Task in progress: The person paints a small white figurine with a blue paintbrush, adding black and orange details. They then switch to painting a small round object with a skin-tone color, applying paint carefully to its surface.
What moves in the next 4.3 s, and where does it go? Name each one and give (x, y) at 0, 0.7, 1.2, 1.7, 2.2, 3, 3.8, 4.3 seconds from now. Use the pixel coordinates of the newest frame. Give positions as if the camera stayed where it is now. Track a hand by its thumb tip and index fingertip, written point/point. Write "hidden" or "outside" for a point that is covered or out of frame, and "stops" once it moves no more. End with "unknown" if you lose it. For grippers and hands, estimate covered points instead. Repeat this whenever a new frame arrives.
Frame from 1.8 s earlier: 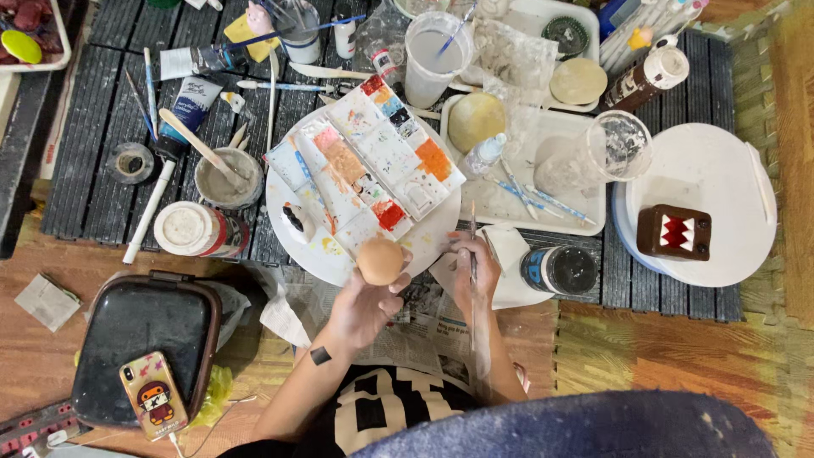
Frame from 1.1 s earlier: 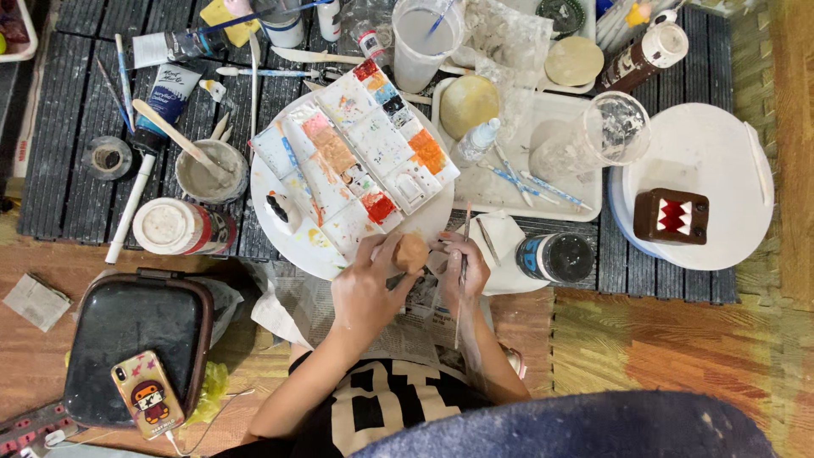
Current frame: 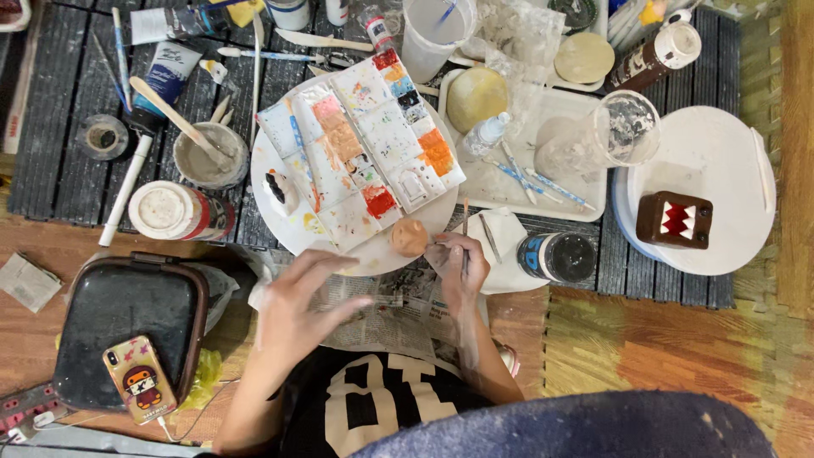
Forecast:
thin paintbrush with pale handle: (463, 270) (527, 275) (531, 282) (530, 275) (474, 182) (453, 153) (511, 256) (498, 248)
left hand: (369, 301)/(347, 260) (348, 261)/(349, 254) (349, 271)/(345, 267) (366, 283)/(351, 286) (362, 274)/(343, 278) (335, 259)/(323, 266) (367, 255)/(360, 246) (364, 253)/(363, 246)
right hand: (454, 245)/(450, 243) (498, 261)/(500, 251) (495, 261)/(499, 257) (517, 261)/(512, 257) (443, 169)/(448, 164) (418, 141)/(424, 141) (507, 245)/(502, 246) (487, 240)/(485, 242)

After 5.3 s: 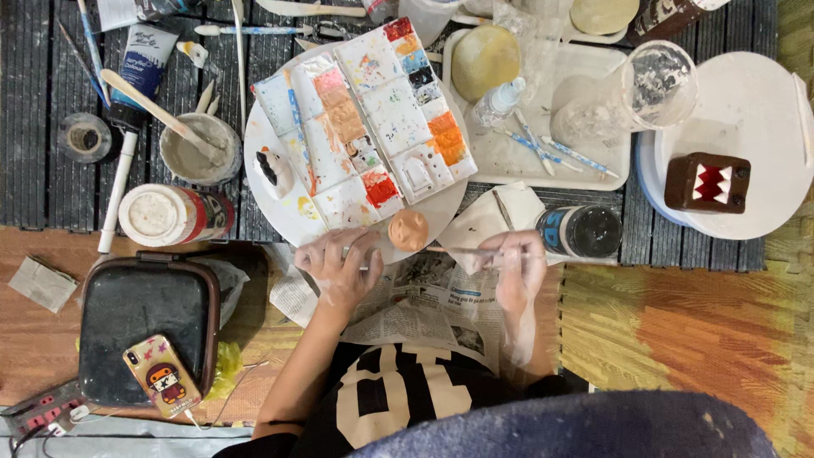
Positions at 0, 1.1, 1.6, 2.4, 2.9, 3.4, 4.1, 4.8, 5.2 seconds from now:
thin paintbrush with pale handle: (519, 254) (509, 260) (513, 245) (509, 201) (465, 181) (500, 183) (518, 192) (511, 199) (513, 204)
white turntable holding a paint palette: (355, 155) (355, 154) (355, 158) (357, 153) (346, 141) (335, 150) (351, 130) stops
left hand: (377, 247)/(371, 239) (380, 247)/(371, 238) (378, 248)/(372, 239) (366, 220)/(361, 209) (377, 207)/(369, 194) (378, 209)/(362, 192) (389, 202)/(379, 185) stops
right hand: (511, 251)/(501, 247) (492, 249)/(486, 244) (502, 239)/(494, 234) (477, 199)/(481, 191) (473, 181)/(468, 175) (477, 168)/(478, 162) (487, 181)/(482, 175) (489, 190)/(480, 185) (487, 194)/(480, 188)

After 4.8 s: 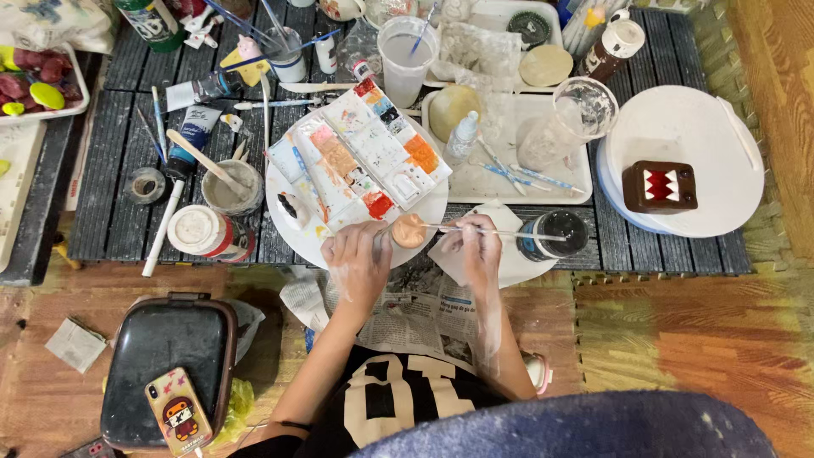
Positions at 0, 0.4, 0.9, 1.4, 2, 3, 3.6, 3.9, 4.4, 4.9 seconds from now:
thin paintbrush with pale handle: (491, 232) (494, 236) (498, 238) (491, 243) (494, 243) (500, 248) (497, 250) (517, 255) (483, 262) (508, 269)
left hand: (387, 236)/(382, 224) (388, 235)/(381, 224) (388, 236)/(380, 223) (389, 235)/(380, 223) (388, 236)/(379, 224) (388, 235)/(379, 224) (388, 236)/(380, 224) (386, 237)/(377, 224) (392, 255)/(379, 237) (390, 259)/(380, 242)
right hand: (471, 225)/(464, 224) (470, 229)/(465, 227) (462, 231)/(459, 227) (463, 234)/(463, 230) (471, 233)/(467, 231) (477, 241)/(472, 240) (473, 243)/(468, 241) (494, 242)/(494, 238) (475, 254)/(471, 239) (494, 250)/(482, 241)

